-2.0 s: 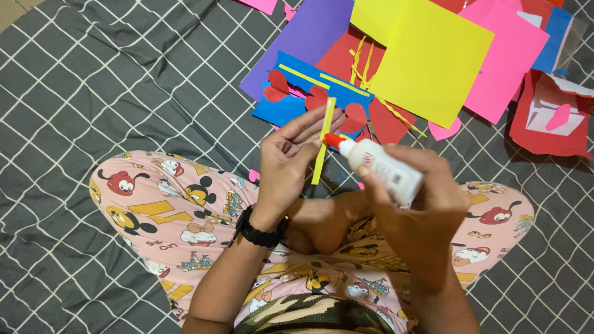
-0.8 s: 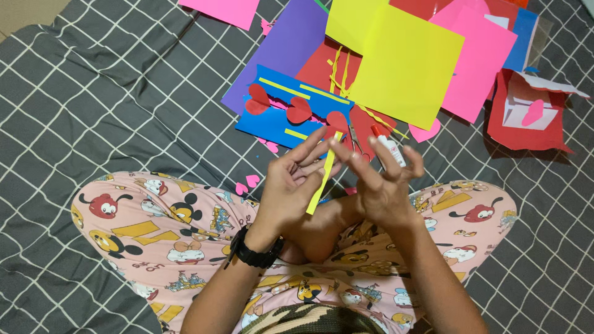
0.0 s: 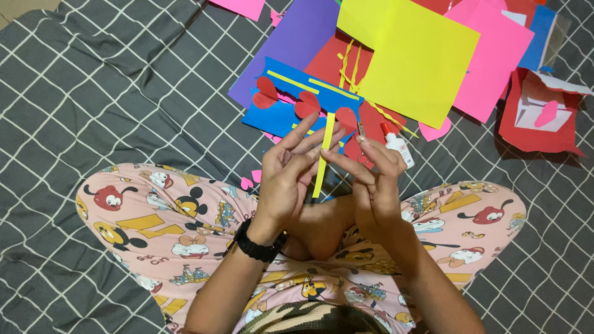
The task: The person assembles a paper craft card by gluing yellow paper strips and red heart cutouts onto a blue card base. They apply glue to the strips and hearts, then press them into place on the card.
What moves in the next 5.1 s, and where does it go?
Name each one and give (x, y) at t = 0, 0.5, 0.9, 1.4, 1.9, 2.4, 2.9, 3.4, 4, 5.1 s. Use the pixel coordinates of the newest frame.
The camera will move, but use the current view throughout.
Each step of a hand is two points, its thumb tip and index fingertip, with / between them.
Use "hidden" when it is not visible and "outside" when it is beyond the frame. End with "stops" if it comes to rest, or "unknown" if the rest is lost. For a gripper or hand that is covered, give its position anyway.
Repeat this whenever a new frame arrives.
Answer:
yellow paper strip: (324, 155) (314, 153) (309, 151) (299, 147) (324, 181) (326, 179) (313, 165) (285, 148) stops
left hand: (316, 152)/(317, 112) (307, 137)/(308, 113) (301, 135)/(295, 108) (294, 134)/(287, 110) (324, 166)/(326, 138) (303, 182)/(314, 172) (287, 178)/(289, 168) (258, 140)/(260, 135) (257, 143)/(244, 132) (261, 142)/(241, 133)
right hand: (363, 180)/(361, 143) (341, 189)/(336, 171) (332, 207)/(323, 194) (337, 201)/(331, 197) (352, 164)/(346, 153) (365, 172)/(360, 165) (351, 168)/(353, 164) (310, 157)/(316, 149) (307, 157)/(321, 151) (309, 158)/(322, 152)

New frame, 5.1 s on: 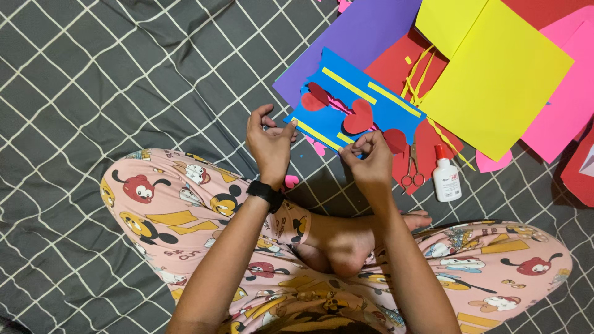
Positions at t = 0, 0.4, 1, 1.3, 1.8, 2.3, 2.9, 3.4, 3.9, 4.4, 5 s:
left hand: (294, 123)/(274, 107) (293, 123)/(271, 106) (292, 123)/(271, 106) (293, 124)/(272, 106) (293, 125)/(273, 107) (292, 124)/(272, 106) (288, 118)/(270, 105) (295, 124)/(272, 105) (295, 124)/(271, 104) (293, 122)/(270, 103) (276, 111)/(267, 101)

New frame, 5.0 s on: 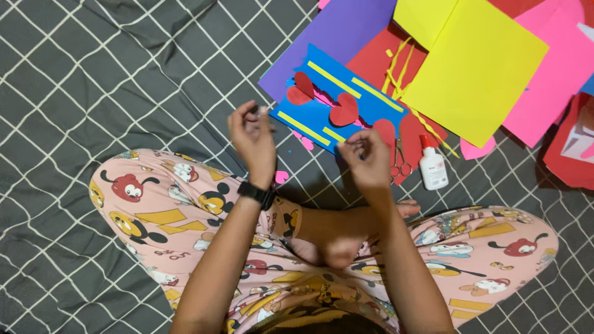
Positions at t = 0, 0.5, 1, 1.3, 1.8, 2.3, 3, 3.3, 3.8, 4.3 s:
blue card with red hearts: (339, 108) (339, 108) (339, 108) (339, 108) (342, 98) (340, 102) (325, 122) (323, 125) (324, 125) (324, 119)
left hand: (265, 110)/(255, 100) (366, 191)/(359, 165) (370, 191)/(362, 173) (287, 99)/(295, 80) (301, 84)/(314, 71) (303, 82)/(295, 46) (321, 122)/(325, 79) (320, 124)/(322, 77) (319, 125)/(321, 76) (326, 139)/(299, 106)
right hand: (340, 144)/(351, 141) (355, 161)/(327, 156) (373, 157)/(357, 171) (389, 128)/(397, 99) (373, 122)/(380, 95) (376, 110)/(397, 59) (368, 101)/(367, 68) (353, 98)/(344, 60) (366, 104)/(382, 68) (332, 147)/(364, 107)

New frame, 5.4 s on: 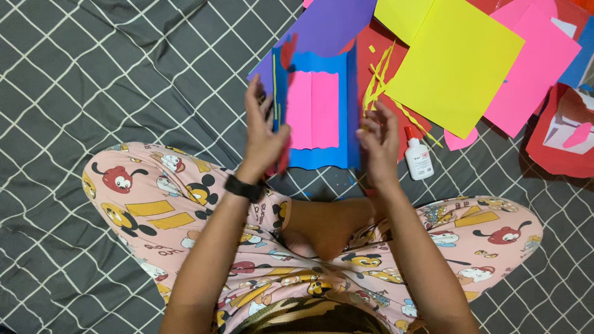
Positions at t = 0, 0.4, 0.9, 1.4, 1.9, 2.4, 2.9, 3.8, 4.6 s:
blue card with red hearts: (315, 109) (315, 94) (314, 96) (319, 116) (326, 113) (327, 112) (327, 115) stops
left hand: (288, 126)/(256, 73) (241, 114)/(246, 78) (292, 122)/(255, 69) (310, 131)/(269, 68) (305, 114)/(276, 70) (278, 101)/(285, 77) (298, 109)/(292, 83) (297, 109)/(298, 88) (289, 117)/(293, 87)
right hand: (360, 133)/(375, 104) (398, 121)/(388, 98) (364, 128)/(379, 92) (329, 137)/(361, 96) (339, 133)/(377, 92) (362, 125)/(372, 92) (362, 124)/(371, 93) (374, 126)/(346, 116) (373, 123)/(351, 108)

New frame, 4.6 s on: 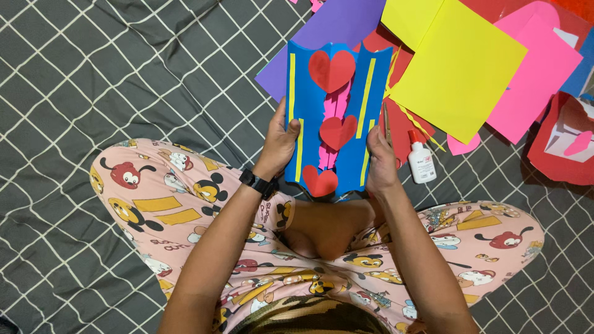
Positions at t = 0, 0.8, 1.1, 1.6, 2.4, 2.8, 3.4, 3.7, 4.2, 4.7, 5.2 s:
blue card with red hearts: (334, 121) (330, 119) (322, 114) stops
left hand: (296, 120)/(299, 92) (315, 122)/(307, 101) (303, 110)/(297, 93) (317, 124)/(289, 92) (308, 127)/(320, 108) (312, 126)/(322, 115) (305, 124)/(312, 114) (273, 139)/(275, 134) (278, 135)/(275, 132) (270, 126)/(265, 128) (268, 167)/(267, 164)
right hand: (378, 128)/(356, 113) (359, 124)/(350, 114) (355, 126)/(348, 110) (340, 131)/(357, 106) (337, 142)/(341, 119) (337, 113)/(335, 98) (338, 131)/(330, 120) (296, 199)/(287, 180) (277, 186)/(271, 173) (290, 204)/(285, 185) (296, 193)/(293, 186)

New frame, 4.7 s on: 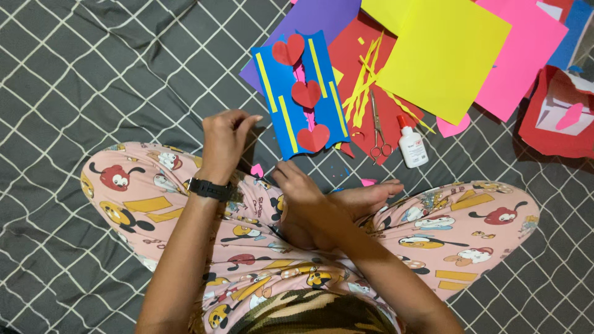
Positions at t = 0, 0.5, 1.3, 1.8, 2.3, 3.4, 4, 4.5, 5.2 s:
small pink paper heart: (257, 171) (264, 168) hidden hidden (357, 125) (273, 104) (272, 99) (273, 101) (273, 90)
left hand: (255, 117)/(250, 120) (258, 159)/(257, 156) (364, 111)/(362, 98) (390, 137)/(391, 112) (266, 101)/(261, 93) (275, 113)/(277, 105) (275, 111)/(278, 104) (277, 113)/(278, 106) (281, 102)/(277, 95)
right hand: (283, 194)/(276, 176) (287, 183)/(283, 177) (388, 122)/(387, 104) (371, 149)/(358, 137) (357, 129)/(361, 113) (285, 112)/(284, 108) (282, 112)/(283, 105) (287, 106)/(282, 98) (283, 102)/(282, 82)

